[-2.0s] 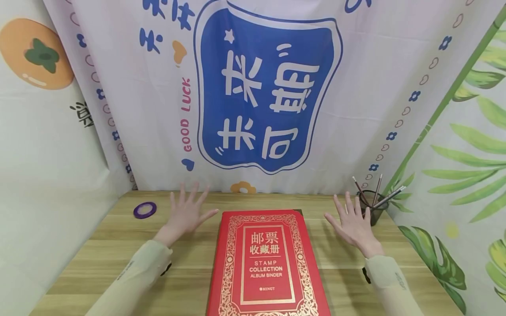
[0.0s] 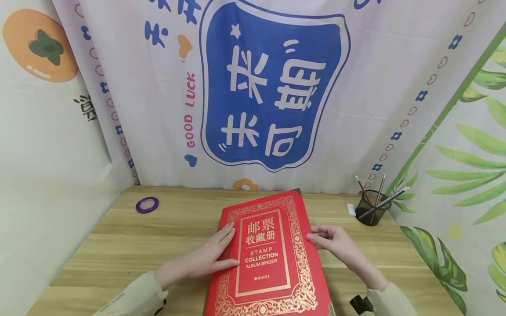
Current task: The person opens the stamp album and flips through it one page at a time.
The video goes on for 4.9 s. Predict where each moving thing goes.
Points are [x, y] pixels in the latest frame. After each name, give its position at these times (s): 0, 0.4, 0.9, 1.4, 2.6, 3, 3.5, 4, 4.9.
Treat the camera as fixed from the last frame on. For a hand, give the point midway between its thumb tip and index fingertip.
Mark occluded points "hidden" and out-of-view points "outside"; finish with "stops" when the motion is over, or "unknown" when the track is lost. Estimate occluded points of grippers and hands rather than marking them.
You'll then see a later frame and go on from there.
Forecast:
red stamp album binder: [266, 257] [259, 253] [254, 260] [250, 262] [216, 265] [221, 265] [224, 266] stops
left hand: [232, 244] [238, 234] [255, 212] [237, 204] [112, 221] [105, 236] [113, 265] [136, 251] [210, 253]
right hand: [299, 234] [282, 216] [256, 203] [252, 205] [289, 248] [295, 247] stops

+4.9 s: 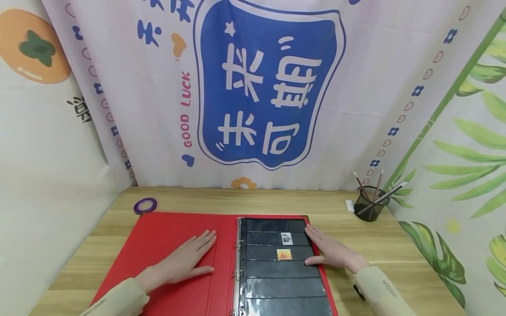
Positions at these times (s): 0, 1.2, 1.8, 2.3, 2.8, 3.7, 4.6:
black album page with white and orange stamps: [281, 266] [281, 266] [278, 263] [278, 264] [278, 264] [278, 261] [265, 249]
right hand: [297, 243] [291, 231] [290, 233] [292, 234] [297, 228] [300, 229] [274, 192]

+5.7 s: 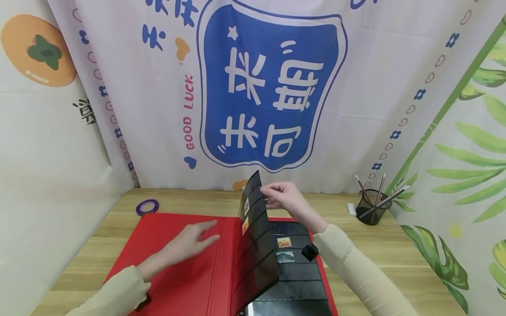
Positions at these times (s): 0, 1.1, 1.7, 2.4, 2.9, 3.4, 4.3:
black album page with white and orange stamps: [255, 246] [240, 239] [206, 251] [192, 262] [194, 266] stops
left hand: [213, 230] [233, 207] [191, 217] [155, 247] [156, 259] [159, 262] [198, 253]
right hand: [253, 191] [239, 192] [262, 210] [289, 230] [292, 232] stops

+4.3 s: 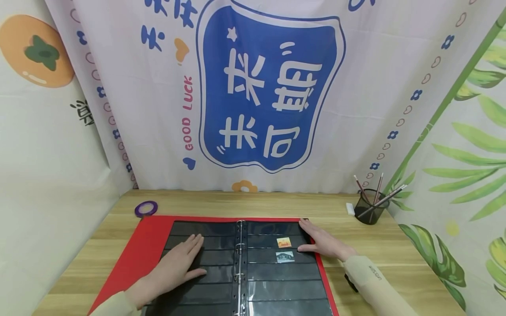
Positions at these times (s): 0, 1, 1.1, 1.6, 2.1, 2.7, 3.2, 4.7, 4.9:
black album page with orange and teal stamps: [283, 269] [283, 268] [283, 268] [283, 268] [284, 267] [286, 263] [283, 251] [260, 245] [256, 245]
right hand: [291, 234] [289, 236] [290, 235] [294, 227] [301, 237] [311, 234] [296, 213] [252, 199] [249, 199]

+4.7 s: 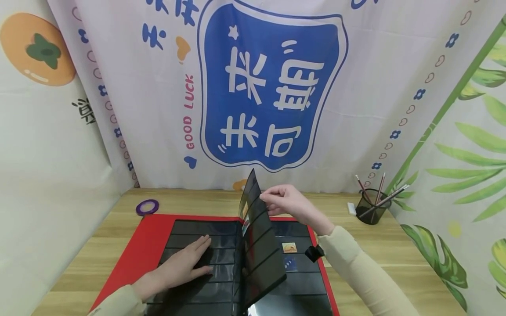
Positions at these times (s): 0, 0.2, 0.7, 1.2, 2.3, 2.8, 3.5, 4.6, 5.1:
black album page with orange and teal stamps: [260, 245] [256, 244] [247, 245] [240, 242] [191, 262] [194, 265] stops
black album page with yellow and dark blue stamps: [297, 276] [297, 276] [297, 276] [297, 276] [297, 276] [297, 276] [297, 276] [297, 276] [280, 268]
left hand: [207, 253] [214, 238] [238, 212] [237, 212] [155, 244] [152, 260] [154, 263] [188, 254] [188, 256]
right hand: [253, 199] [250, 198] [237, 198] [234, 200] [285, 220] [290, 231] unknown

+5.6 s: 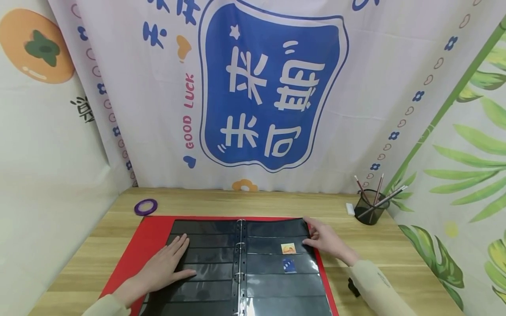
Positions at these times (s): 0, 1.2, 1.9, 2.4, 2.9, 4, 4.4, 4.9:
black album page with yellow and dark blue stamps: [283, 267] [287, 259] [270, 248] [263, 246] [249, 245] [200, 253] [191, 261] [193, 266]
right hand: [296, 228] [300, 225] [270, 198] [257, 197] [240, 197] [260, 219] [281, 228] [289, 234]

